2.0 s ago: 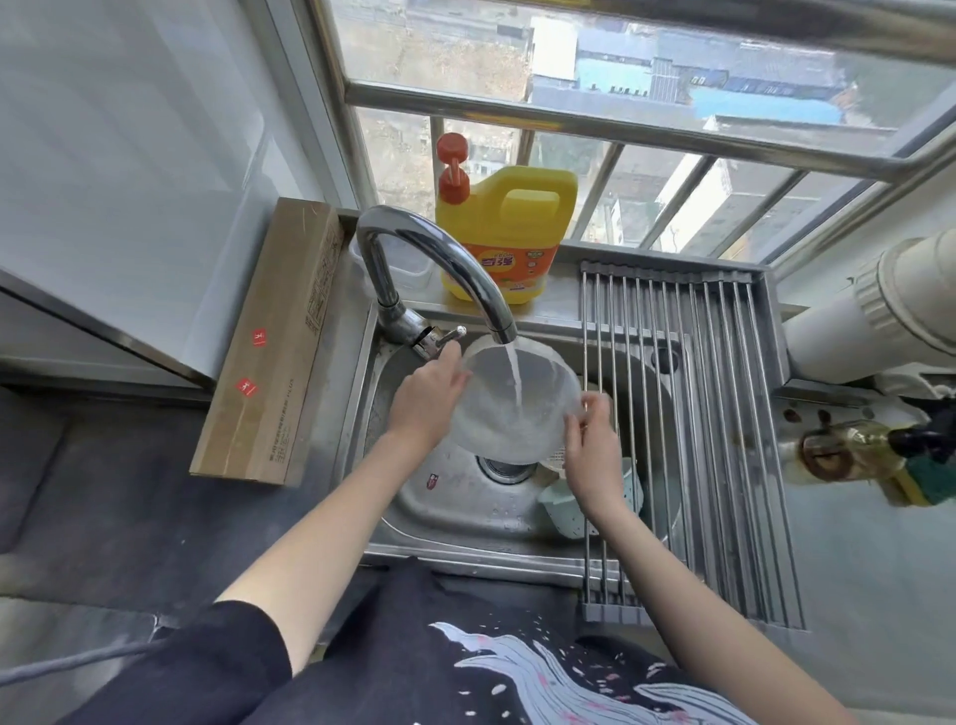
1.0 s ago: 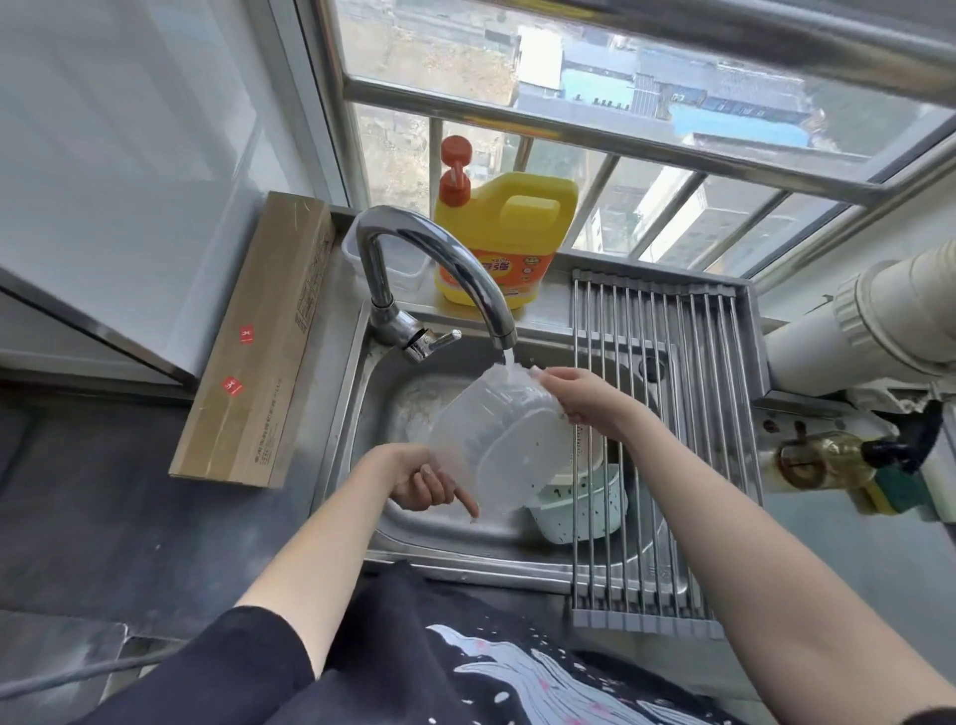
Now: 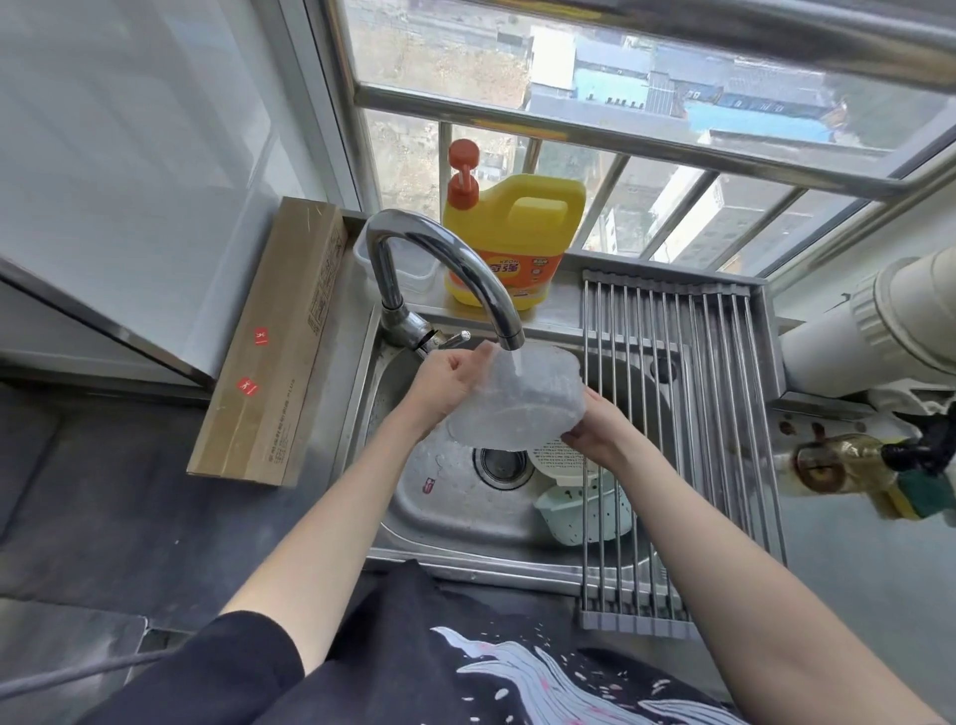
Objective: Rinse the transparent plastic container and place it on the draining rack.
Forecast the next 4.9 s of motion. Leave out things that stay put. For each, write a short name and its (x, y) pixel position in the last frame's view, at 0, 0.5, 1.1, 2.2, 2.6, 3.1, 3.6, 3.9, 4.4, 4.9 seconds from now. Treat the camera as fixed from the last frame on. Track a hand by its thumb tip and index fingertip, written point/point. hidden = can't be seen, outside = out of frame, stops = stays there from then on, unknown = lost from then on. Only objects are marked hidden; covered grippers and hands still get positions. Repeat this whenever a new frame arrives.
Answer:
transparent plastic container: (517, 398) (517, 407) (516, 391) (502, 363) (479, 351) (498, 385) (523, 364) (529, 392) (517, 402) (520, 387)
left hand: (491, 344)/(460, 379) (536, 338)/(509, 357) (511, 332)/(534, 331) (451, 338)/(484, 341) (437, 366)/(457, 359) (426, 367)/(460, 389) (461, 321)/(493, 341) (482, 349)/(520, 370) (458, 369)/(496, 390) (456, 376)/(511, 399)
right hand: (546, 394)/(544, 382) (537, 428)/(529, 424) (518, 422)/(507, 415) (571, 388)/(567, 411) (553, 342)/(543, 370) (544, 375)/(525, 377) (588, 338)/(563, 335) (583, 338)/(571, 328) (473, 391)/(492, 334) (501, 440)/(474, 427)

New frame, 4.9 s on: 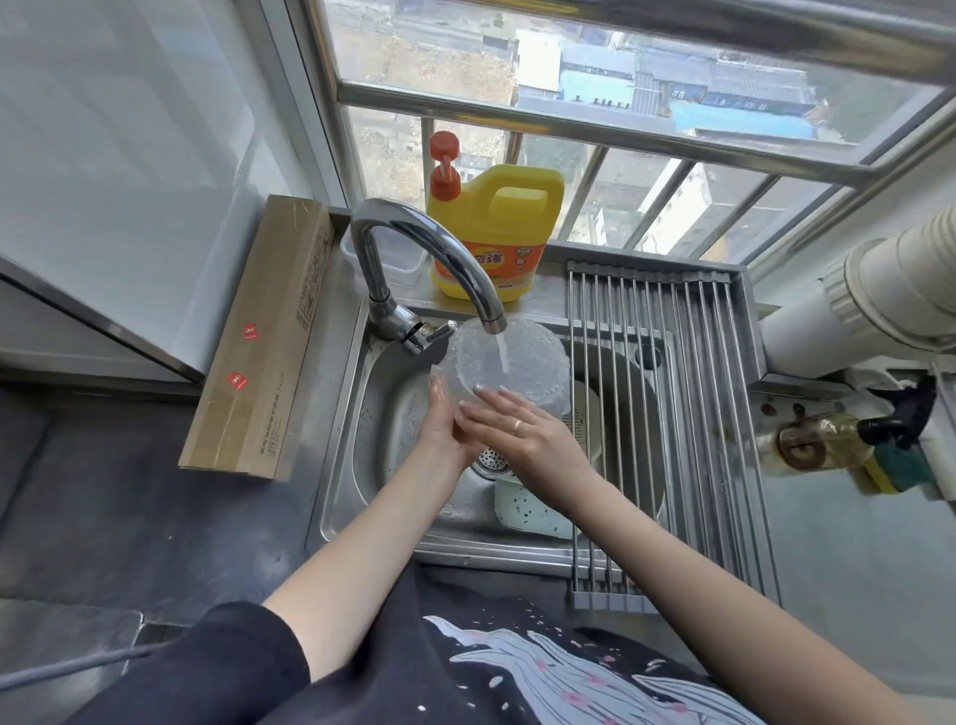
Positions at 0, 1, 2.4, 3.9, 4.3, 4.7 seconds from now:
transparent plastic container: (506, 374) (463, 385) (427, 425) (468, 463) (593, 457) (652, 378)
left hand: (443, 365)/(498, 386) (400, 351)/(434, 354) (362, 413)/(387, 420) (399, 436)/(412, 448) (527, 439)/(534, 451) (620, 329)/(611, 340)
right hand: (488, 425)/(462, 413) (511, 421)/(513, 391) (490, 477)/(461, 408) (509, 477)/(533, 437) (641, 468)/(658, 440) (706, 362)/(702, 368)

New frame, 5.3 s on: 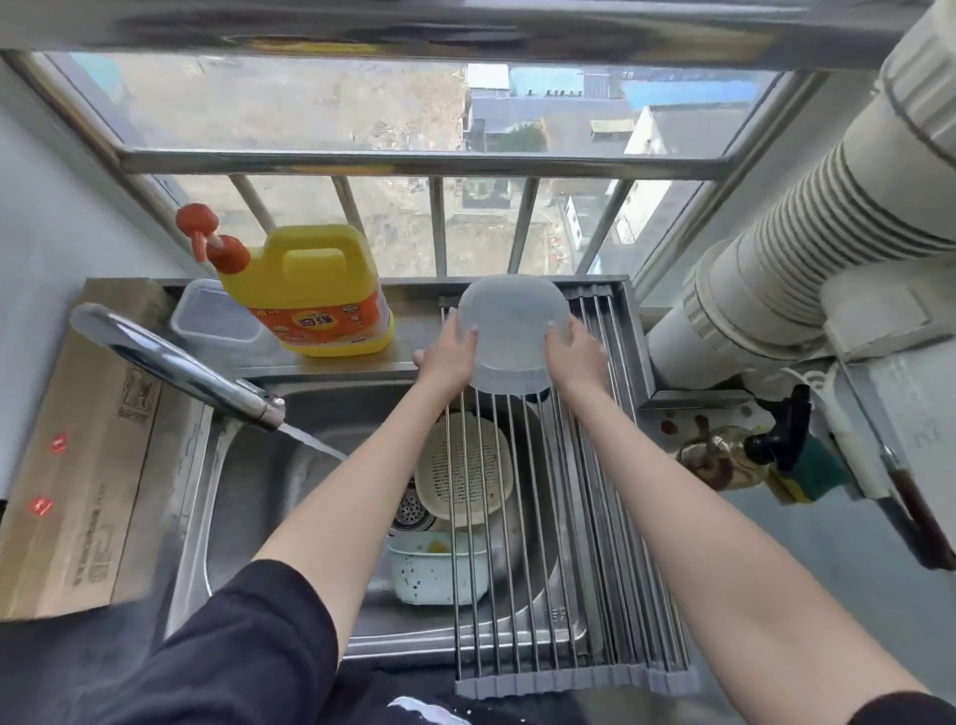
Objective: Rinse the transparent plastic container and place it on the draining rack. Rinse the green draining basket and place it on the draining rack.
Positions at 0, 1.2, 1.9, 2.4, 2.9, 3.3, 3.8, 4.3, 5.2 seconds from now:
green draining basket: (441, 568) (441, 568) (377, 577) (356, 538) (325, 461) (348, 471) (383, 451) (377, 484) (327, 448)
left hand: (469, 323)/(452, 310) (349, 436)/(362, 471) (298, 519)/(309, 532) (236, 490)/(243, 515) (282, 493)/(292, 487) (318, 469)/(314, 460) (343, 437)/(365, 467) (302, 439)/(305, 478) (290, 463)/(232, 493)
right hand: (554, 320)/(565, 316) (415, 498)/(400, 485) (351, 533)/(372, 555) (367, 467)/(365, 494) (350, 575)/(321, 550) (390, 435)/(416, 409) (391, 400)/(401, 375) (423, 448)/(431, 463) (407, 425)/(405, 436)

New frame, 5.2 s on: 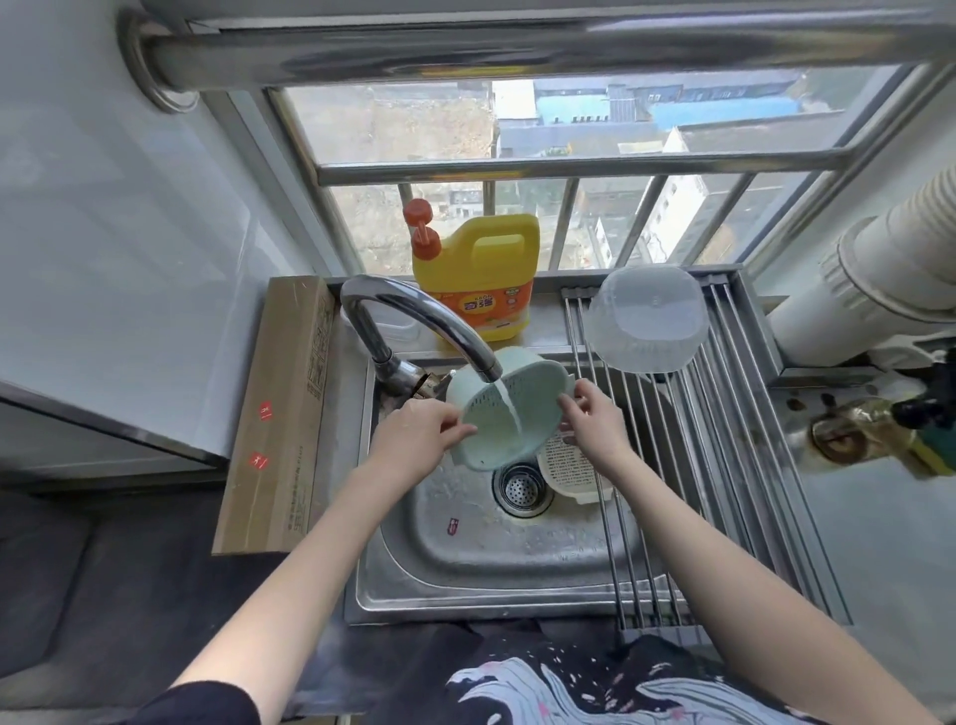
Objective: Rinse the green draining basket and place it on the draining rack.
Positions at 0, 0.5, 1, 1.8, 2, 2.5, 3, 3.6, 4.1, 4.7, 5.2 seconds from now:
green draining basket: (508, 408) (526, 388) (553, 413) (542, 385) (543, 407) (516, 427) (534, 412) (518, 442) (508, 414) (492, 430) (503, 407)
left hand: (477, 421)/(439, 442) (473, 409)/(474, 423) (513, 436)/(518, 444) (494, 419)/(492, 391) (488, 418)/(485, 408) (480, 417)/(464, 414) (484, 438)/(482, 421) (484, 402)/(474, 404) (476, 397)/(462, 364) (456, 444)/(438, 394) (449, 448)/(450, 438)
right hand: (560, 396)/(559, 406) (577, 368)/(586, 374) (578, 352)/(582, 357) (596, 366)/(602, 376) (606, 391)/(608, 400) (573, 421)/(575, 417) (588, 390)/(592, 368) (569, 431)/(556, 434) (562, 399)/(559, 393) (552, 396)/(551, 389) (571, 398)/(568, 394)

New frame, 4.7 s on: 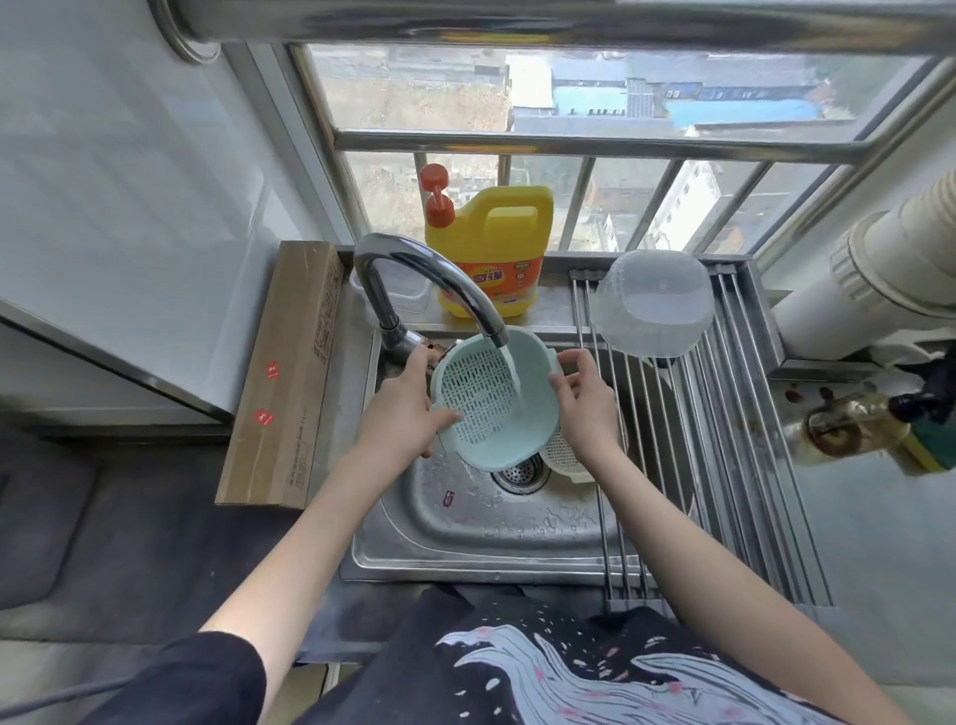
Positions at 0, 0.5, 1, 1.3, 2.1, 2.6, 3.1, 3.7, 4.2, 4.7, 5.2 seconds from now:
green draining basket: (494, 398) (506, 376) (563, 439) (537, 452) (499, 399) (496, 403) (523, 414) (522, 412) (526, 416) (512, 414) (513, 410)
left hand: (459, 409)/(443, 360) (450, 416)/(451, 406) (495, 449)/(498, 451) (473, 425)/(477, 435) (447, 397)/(450, 402) (443, 440)/(448, 430) (471, 385)/(485, 386) (499, 398)/(508, 388) (505, 381)/(517, 389) (524, 426)/(532, 415) (498, 374)/(517, 391)
right hand: (555, 370)/(554, 364) (573, 373)/(571, 369) (618, 386)/(620, 391) (587, 423)/(586, 437) (579, 405)/(575, 414) (534, 434)/(519, 429) (532, 433)/(523, 428) (559, 383)/(518, 419) (540, 402)/(518, 429) (552, 361)/(519, 381) (525, 384)/(542, 356)

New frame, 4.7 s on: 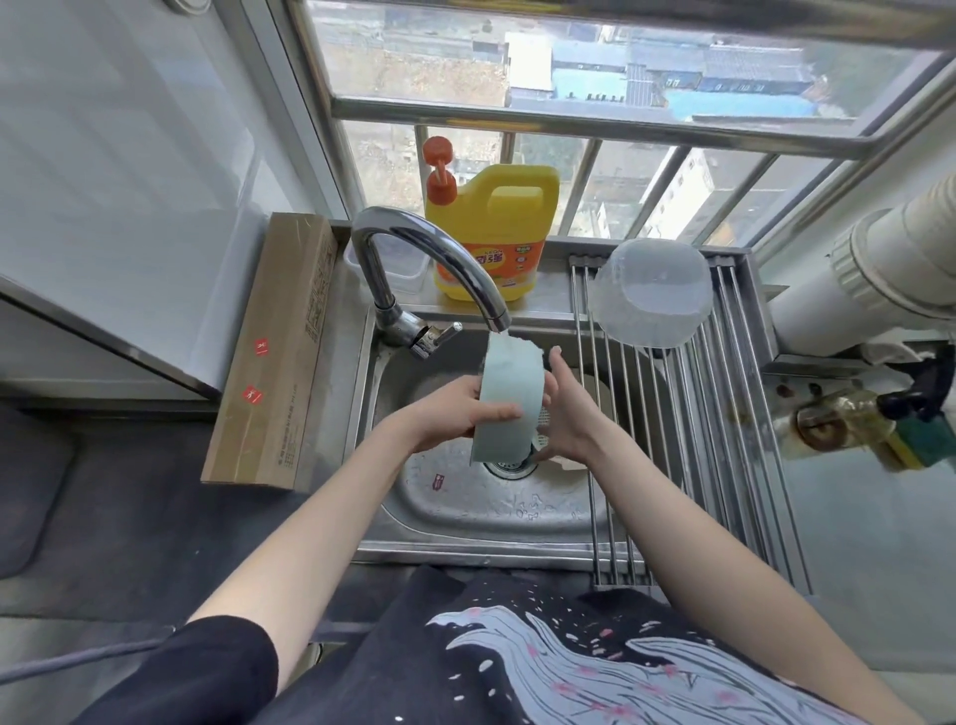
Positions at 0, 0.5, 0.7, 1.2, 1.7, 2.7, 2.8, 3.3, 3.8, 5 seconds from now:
green draining basket: (508, 399) (510, 395) (507, 397) (501, 421) (507, 407) (507, 400) (509, 400) (498, 407) (505, 398) (503, 426)
left hand: (521, 412)/(529, 401) (497, 358)/(515, 376) (495, 396)/(516, 380) (494, 394)/(510, 387) (499, 442)/(518, 414) (445, 347)/(484, 352) (453, 341)/(491, 350) (448, 352)/(476, 370) (442, 360)/(481, 368) (444, 432)/(463, 387)
right hand: (550, 347)/(515, 366) (523, 369)/(539, 342) (543, 361)/(527, 353) (502, 395)/(523, 354) (511, 377)/(532, 345) (583, 357)/(531, 368) (575, 344)/(532, 358) (542, 350)/(531, 382) (539, 410)/(525, 413) (549, 432)/(537, 440)

